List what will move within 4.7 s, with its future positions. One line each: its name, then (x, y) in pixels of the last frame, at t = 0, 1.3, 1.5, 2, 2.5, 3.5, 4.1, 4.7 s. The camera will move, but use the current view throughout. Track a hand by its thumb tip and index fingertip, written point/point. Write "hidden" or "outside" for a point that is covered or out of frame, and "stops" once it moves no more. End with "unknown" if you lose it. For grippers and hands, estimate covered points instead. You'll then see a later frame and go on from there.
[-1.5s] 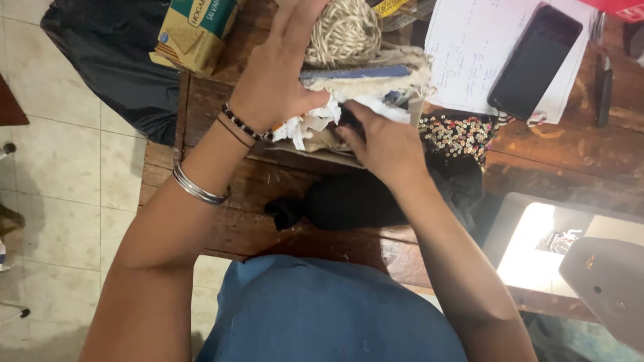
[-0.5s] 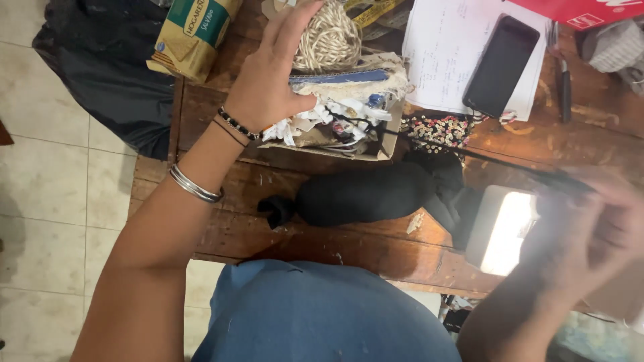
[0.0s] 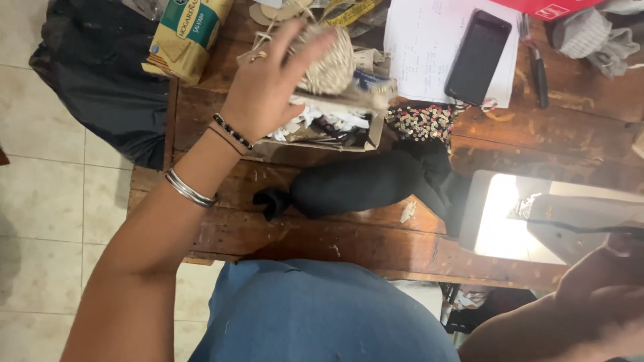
black cord: (574, 228) (418, 173) (417, 175) (445, 189) (388, 204) (365, 241) (360, 265) (302, 217)
ball of beige twine: (324, 60) (349, 91) stops
flat bundle of blue and cream trim: (342, 101) (334, 129) stops
left hand: (300, 93)/(329, 36) (408, 138)/(404, 138) (406, 139)/(403, 140) (448, 154)/(436, 148) (331, 193)/(335, 193) (362, 224)/(373, 218) (360, 265)/(359, 269) (275, 170)/(276, 166)
right hand: outside/(612, 251) (425, 210)/(427, 204) (426, 212)/(426, 205) (444, 225)/(446, 219) (458, 250)/(450, 240) (380, 266)/(365, 269) (353, 276)/(352, 258) (325, 252)/(326, 245)

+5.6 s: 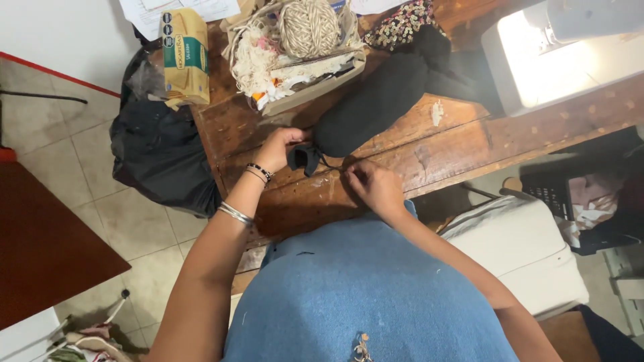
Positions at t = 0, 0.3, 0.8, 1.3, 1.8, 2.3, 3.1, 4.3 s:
black cord: (324, 162) (325, 162) (328, 162) (338, 172) (348, 176) (331, 179) (336, 183) (336, 183)
left hand: (311, 146)/(310, 141) (311, 148)/(311, 141) (307, 141)/(308, 135) (258, 174)/(260, 170) (246, 191)/(242, 180) (235, 185)/(230, 178) (252, 122)/(248, 112) (267, 37)/(277, 38)
right hand: (350, 176)/(352, 170) (352, 178)/(353, 171) (355, 180)/(355, 174) (410, 174)/(409, 170) (442, 169)/(442, 170) (419, 178)/(420, 178) (386, 117)/(381, 115) outside

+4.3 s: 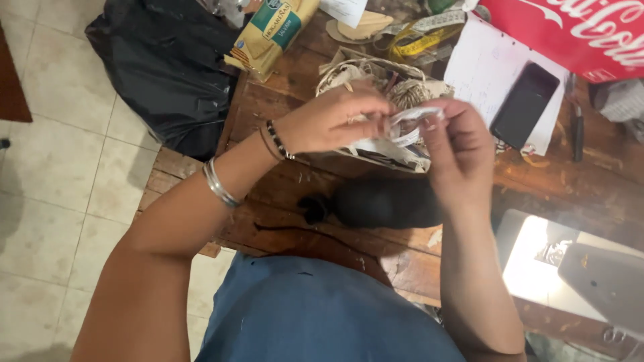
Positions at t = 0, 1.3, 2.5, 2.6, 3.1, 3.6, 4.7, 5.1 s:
flat bundle of blue and cream trim: (390, 145) (390, 145) (390, 145) (390, 145) (390, 145) (390, 145) (399, 122) (398, 125)
short white elastic strip: (408, 121) (337, 225) (292, 224) (294, 225) (306, 224) (291, 251) (329, 94) (335, 85)
left hand: (386, 128)/(391, 132) (332, 176)/(324, 182) (262, 197)/(261, 191) (264, 197)/(262, 191) (255, 189)/(259, 186) (278, 261)/(295, 234) (337, 105)/(336, 99) (342, 95)/(343, 89)
right hand: (429, 122)/(424, 114) (354, 248)/(339, 260) (318, 262)/(321, 256) (323, 258)/(320, 259) (353, 259)/(355, 260) (316, 266)/(312, 260) (374, 141)/(377, 137) (376, 141)/(379, 136)

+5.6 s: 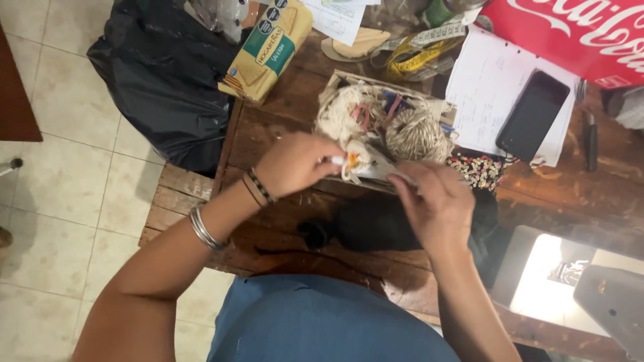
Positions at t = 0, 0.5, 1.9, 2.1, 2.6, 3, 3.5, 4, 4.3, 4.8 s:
short white elastic strip: (337, 160) (282, 148) hidden hidden hidden hidden hidden hidden hidden hidden
cardboard card wound with white elastic: hidden hidden (537, 108) (526, 145) (568, 149) (635, 158) (530, 165) (459, 189) (434, 185) (439, 172)
cream lace piece: hidden hidden (556, 199) (521, 238) (516, 227) (511, 226) (455, 254) (439, 259) (427, 259) (425, 245)
left hand: (340, 170)/(342, 164) (348, 178)/(334, 175) (375, 148)/(370, 125) (425, 146)/(430, 85) (415, 117)/(422, 101) (365, 190)/(369, 180) (469, 203)/(487, 112) (480, 165)/(469, 162) (462, 150)/(448, 155) (457, 145)/(425, 144)
right hand: (389, 175)/(395, 165) (374, 85)/(371, 79) (586, 84)/(618, 72) (579, 110)/(596, 95) (623, 109)/outside outside (601, 142)/outside (618, 139)/(604, 106) (627, 153)/(623, 124) outside

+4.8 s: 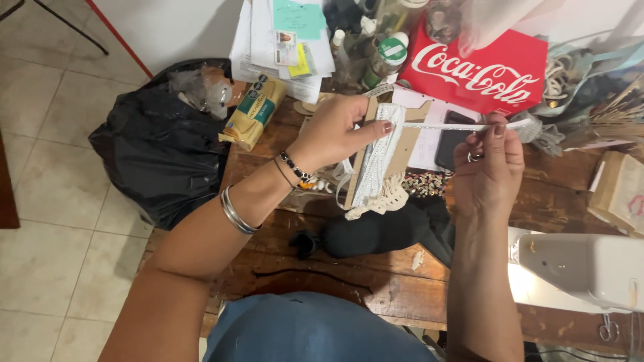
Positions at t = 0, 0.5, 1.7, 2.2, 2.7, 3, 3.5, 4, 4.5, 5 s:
cardboard card wound with white elastic: (382, 153) (372, 149) (290, 214) (291, 208) (314, 180) (378, 155) (450, 158) (434, 173) (434, 178) (422, 180)
cream lace piece: (382, 199) (372, 193) (245, 245) (274, 244) (298, 221) (346, 199) (368, 195) hidden hidden hidden
left hand: (385, 124)/(368, 131) (376, 121)/(368, 123) (304, 196)/(306, 208) (319, 193)/(315, 179) (331, 167)/(323, 156) (405, 141)/(401, 116) (426, 153)/(431, 140) (404, 162)/(414, 151) (405, 201)/(410, 197) (393, 182)/(395, 171)
right hand: (500, 126)/(494, 117) (488, 138)/(484, 132) (327, 274)/(326, 277) (353, 270)/(353, 267) (378, 219)/(384, 207) (400, 161)/(402, 162) (463, 170)/(458, 171) (451, 185)/(445, 185) (444, 198)/(440, 198) (429, 198)/(427, 199)

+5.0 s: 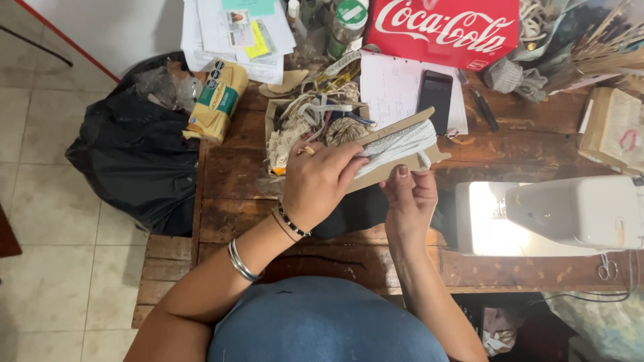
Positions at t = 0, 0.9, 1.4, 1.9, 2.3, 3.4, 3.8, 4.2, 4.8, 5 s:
cardboard card wound with white elastic: (392, 151) (364, 176) (342, 183) (341, 203) (358, 212) (286, 249) (168, 247) (109, 257) (111, 219) (189, 187)
left hand: (360, 158)/(359, 146) (357, 187)/(347, 150) (339, 183)/(333, 160) (342, 208)/(344, 187) (345, 218)/(357, 207) (306, 249)/(308, 238) (197, 267)/(190, 243) (137, 281)/(130, 245) (162, 231)/(159, 216) (204, 201)/(187, 191)
right hand: (404, 168)/(403, 169) (389, 183)/(390, 184) (398, 190)/(411, 176) (376, 195)/(389, 178) (391, 208)/(399, 202) (322, 248)/(336, 215) (339, 254)/(339, 249) (324, 227)/(323, 223) (303, 148)/(301, 136) (306, 162)/(304, 160)

